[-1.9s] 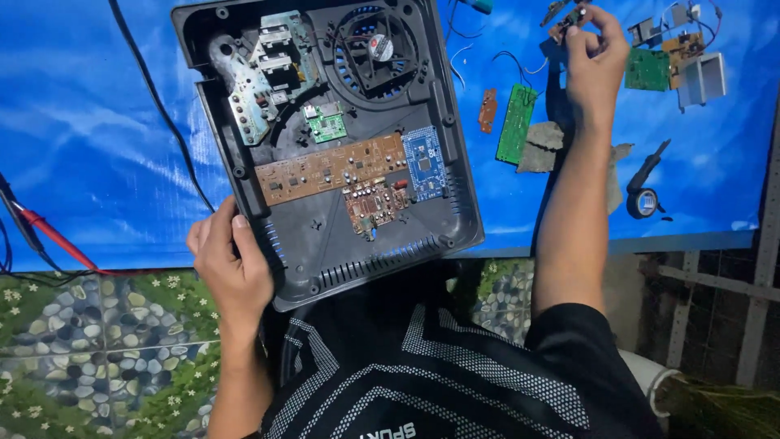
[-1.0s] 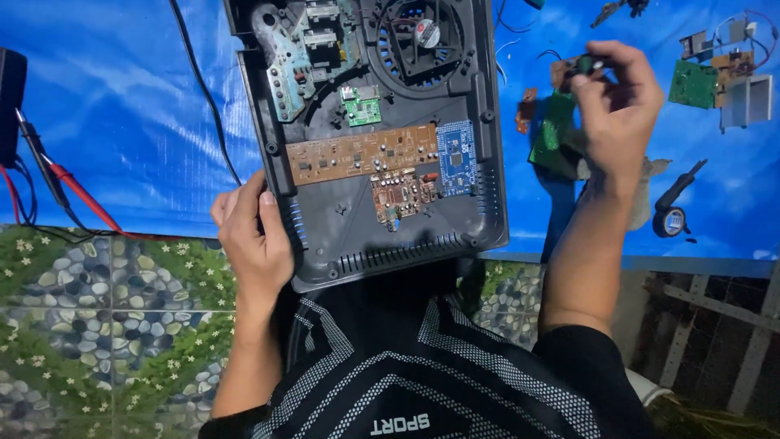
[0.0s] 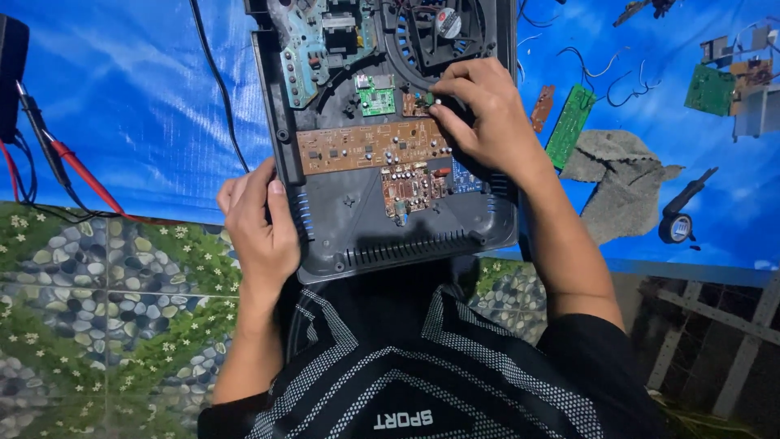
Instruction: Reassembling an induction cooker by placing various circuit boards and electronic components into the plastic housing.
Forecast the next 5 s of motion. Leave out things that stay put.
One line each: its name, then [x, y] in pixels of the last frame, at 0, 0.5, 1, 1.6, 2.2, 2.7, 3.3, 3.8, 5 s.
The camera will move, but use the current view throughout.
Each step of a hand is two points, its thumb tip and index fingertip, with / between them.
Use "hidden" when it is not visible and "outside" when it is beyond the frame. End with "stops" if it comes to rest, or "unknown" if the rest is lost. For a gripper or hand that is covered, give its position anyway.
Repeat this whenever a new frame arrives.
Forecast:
narrow brown circuit board with yellow component: [628, 12] [628, 12] [628, 12] [628, 20] [575, 8] [344, 125] [323, 119] [323, 120] [323, 127]
right hand: [435, 109]/[436, 89] [436, 109]/[435, 87] [439, 110]/[439, 86] [610, 25]/[646, 7] [601, 34]/[605, 11] [371, 124]/[361, 111] [342, 124]/[340, 111] [344, 131]/[342, 125] [348, 133]/[335, 121]

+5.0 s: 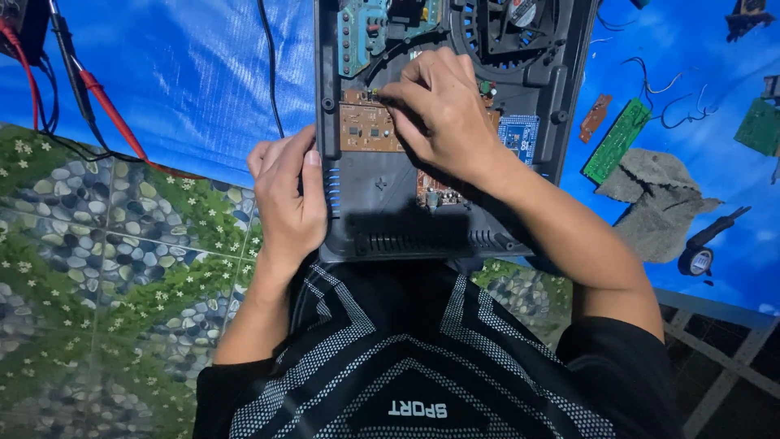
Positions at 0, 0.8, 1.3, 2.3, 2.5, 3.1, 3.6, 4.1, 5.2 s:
right hand: [395, 107]/[386, 91] [402, 120]/[402, 107] [389, 107]/[390, 89] [388, 98]/[386, 90] [388, 99]/[388, 87] [387, 93]/[393, 89] [388, 97]/[392, 91] [392, 100]/[392, 93] [409, 99]/[413, 92]

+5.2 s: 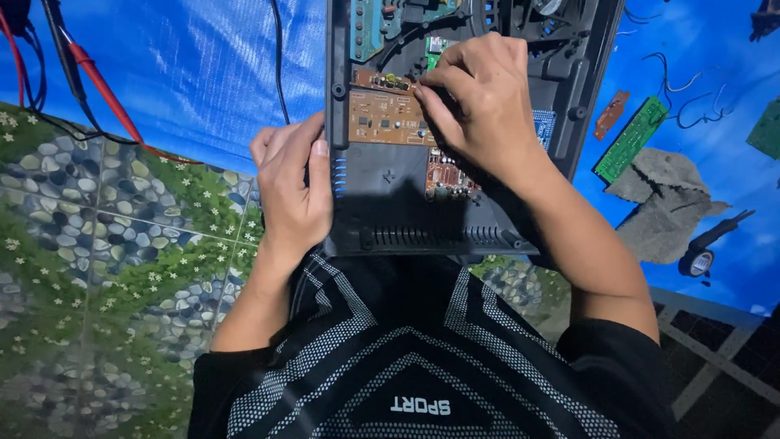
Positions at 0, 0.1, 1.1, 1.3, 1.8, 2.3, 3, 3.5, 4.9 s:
left hand: [326, 144]/[329, 115] [325, 144]/[328, 113] [325, 146]/[328, 115] [326, 146]/[329, 115] [326, 147]/[329, 116] [326, 147]/[329, 116] [328, 148]/[317, 105] [348, 148]/[338, 105] [388, 135]/[369, 76]
right hand: [421, 86]/[427, 79] [420, 85]/[425, 80] [423, 83]/[431, 81] [425, 85]/[432, 82] [419, 83]/[423, 62] [418, 83]/[419, 71] [505, 108]/[505, 91] [464, 135]/[462, 105] [425, 124]/[416, 87]

